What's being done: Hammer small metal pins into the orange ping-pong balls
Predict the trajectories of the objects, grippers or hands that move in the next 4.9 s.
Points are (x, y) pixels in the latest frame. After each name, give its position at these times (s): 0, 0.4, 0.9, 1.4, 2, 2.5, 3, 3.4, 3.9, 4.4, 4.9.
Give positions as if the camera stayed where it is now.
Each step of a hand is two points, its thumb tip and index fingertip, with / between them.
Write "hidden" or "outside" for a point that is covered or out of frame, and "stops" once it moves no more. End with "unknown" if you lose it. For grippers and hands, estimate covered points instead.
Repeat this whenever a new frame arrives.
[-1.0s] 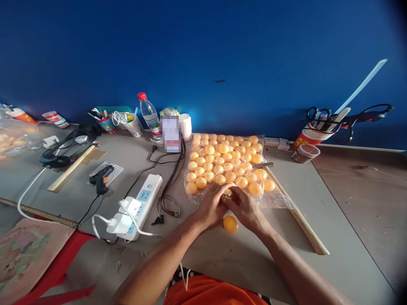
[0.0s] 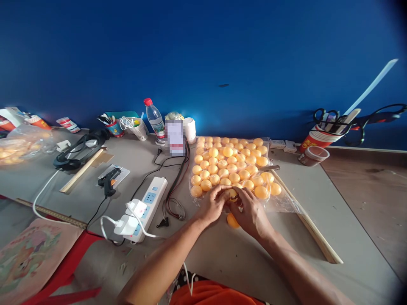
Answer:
wooden-handled hammer: (299, 208) (299, 208) (299, 208) (299, 208) (291, 200) (294, 177) (250, 192) (249, 193) (245, 196) (251, 194) (249, 195)
orange ping-pong ball with metal pins: (232, 195) (230, 194) (227, 189) (225, 195) (222, 193) (225, 194) (222, 192) (219, 190) stops
left hand: (231, 190)/(232, 190) (229, 188)/(231, 190) (234, 191)/(233, 185) (228, 188)/(227, 191) (223, 183)/(224, 186) (234, 198)/(230, 184) (234, 194)/(226, 186) (233, 194)/(224, 187) (231, 192)/(225, 185) (232, 195)/(224, 187) (228, 193)/(222, 183)
right hand: (232, 201)/(230, 190) (231, 199)/(229, 190) (240, 196)/(238, 185) (279, 180)/(284, 175) (283, 190)/(282, 191) (295, 183)/(290, 183) (253, 200)/(262, 210) (250, 201)/(260, 210) stops

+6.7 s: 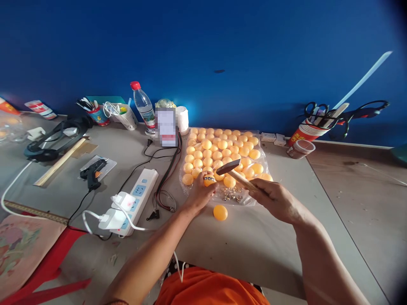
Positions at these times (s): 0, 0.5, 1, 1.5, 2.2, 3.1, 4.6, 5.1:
wooden-handled hammer: (248, 185) (239, 187) (240, 186) (244, 184) (244, 184) (252, 179) (272, 176) (281, 191)
left hand: (219, 184)/(212, 177) (220, 183)/(212, 176) (222, 185)/(213, 177) (221, 184)/(212, 176) (222, 184)/(213, 175) (218, 181)/(210, 173) (209, 172)/(216, 171) (212, 179)/(218, 167)
right hand: (246, 189)/(253, 198) (241, 192)/(247, 200) (240, 191)/(249, 200) (242, 191)/(248, 199) (241, 191)/(247, 199) (249, 184)/(254, 192) (273, 174)/(273, 171) (229, 191)/(226, 181)

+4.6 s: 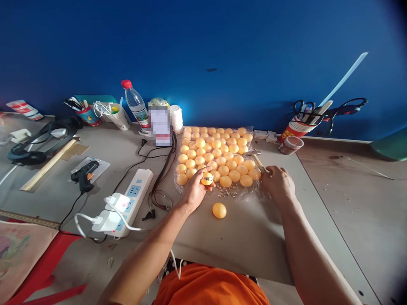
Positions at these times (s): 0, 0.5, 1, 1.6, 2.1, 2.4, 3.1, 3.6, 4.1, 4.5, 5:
wooden-handled hammer: (265, 173) (273, 186) stops
orange ping-pong ball with metal pins: (207, 179) (210, 178) (216, 179) (214, 187) (211, 184) (212, 184) (212, 182) (212, 175) stops
left hand: (204, 170)/(211, 169) (207, 177)/(213, 165) (220, 186)/(214, 171) (216, 193)/(218, 183) (215, 191)/(216, 180) (216, 191)/(217, 179) (218, 188)/(217, 176) (215, 179)/(216, 170) (214, 179)/(211, 170) (214, 181)/(214, 169) (215, 180)/(215, 171)
right hand: (266, 171)/(266, 168) (224, 188)/(220, 178) (223, 188)/(219, 174) (223, 194)/(214, 192) (227, 193)/(220, 199) (236, 189)/(232, 194) (230, 192)/(229, 196) (235, 192)/(239, 195) (233, 187)/(239, 189) (231, 182)/(229, 181) (234, 183)/(232, 182)

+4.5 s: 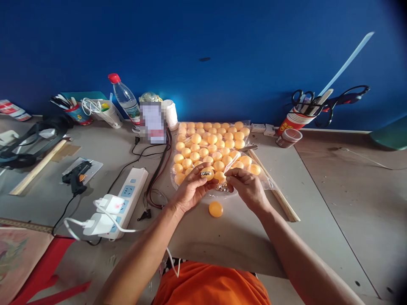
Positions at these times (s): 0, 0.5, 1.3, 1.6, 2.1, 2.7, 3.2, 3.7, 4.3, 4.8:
orange ping-pong ball with metal pins: (207, 173) (207, 175) (208, 176) (208, 176) (210, 177) (211, 178) (210, 178) (212, 178) stops
left hand: (210, 178)/(210, 166) (210, 177)/(211, 168) (212, 178)/(212, 170) (211, 180)/(212, 168) (213, 181)/(214, 169) (214, 181)/(214, 171) (215, 181)/(212, 172) (215, 182)/(213, 173) stops

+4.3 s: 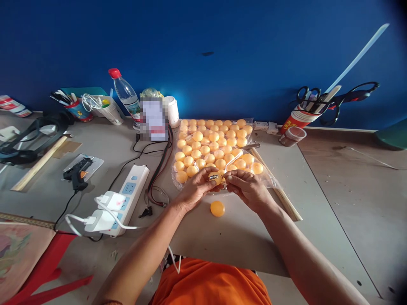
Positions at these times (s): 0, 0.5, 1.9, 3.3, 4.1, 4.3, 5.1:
left hand: (219, 181)/(217, 171) (220, 181)/(217, 171) (223, 184)/(221, 174) (222, 183)/(221, 173) (215, 183)/(222, 173) (213, 183)/(222, 174) (212, 185)/(220, 174)

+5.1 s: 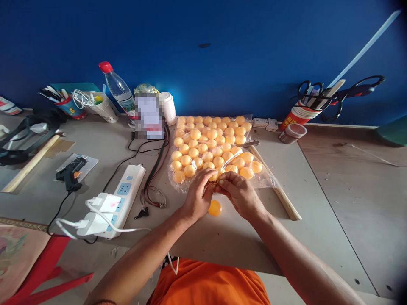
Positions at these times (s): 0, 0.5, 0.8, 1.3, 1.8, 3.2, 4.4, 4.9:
wooden-handled hammer: (273, 179) (273, 179) (273, 179) (273, 179) (273, 179) (269, 171) (270, 176) (276, 157)
orange ping-pong ball with metal pins: (213, 175) (214, 177) (213, 175) (214, 176) (214, 175) (203, 177) (206, 179) (208, 180)
left hand: (210, 185)/(218, 173) (210, 185)/(219, 174) (211, 183)/(218, 173) (214, 182)/(216, 171) (216, 179)/(215, 167) (213, 177)/(206, 171) (217, 185)/(211, 177) (217, 187)/(211, 173)
right hand: (218, 180)/(220, 183) (218, 180)/(221, 184) (218, 178)/(221, 181) (219, 178)/(224, 179) (218, 180)/(216, 170) (256, 161)/(260, 153) (261, 169)/(260, 162) (270, 161)/(266, 156)

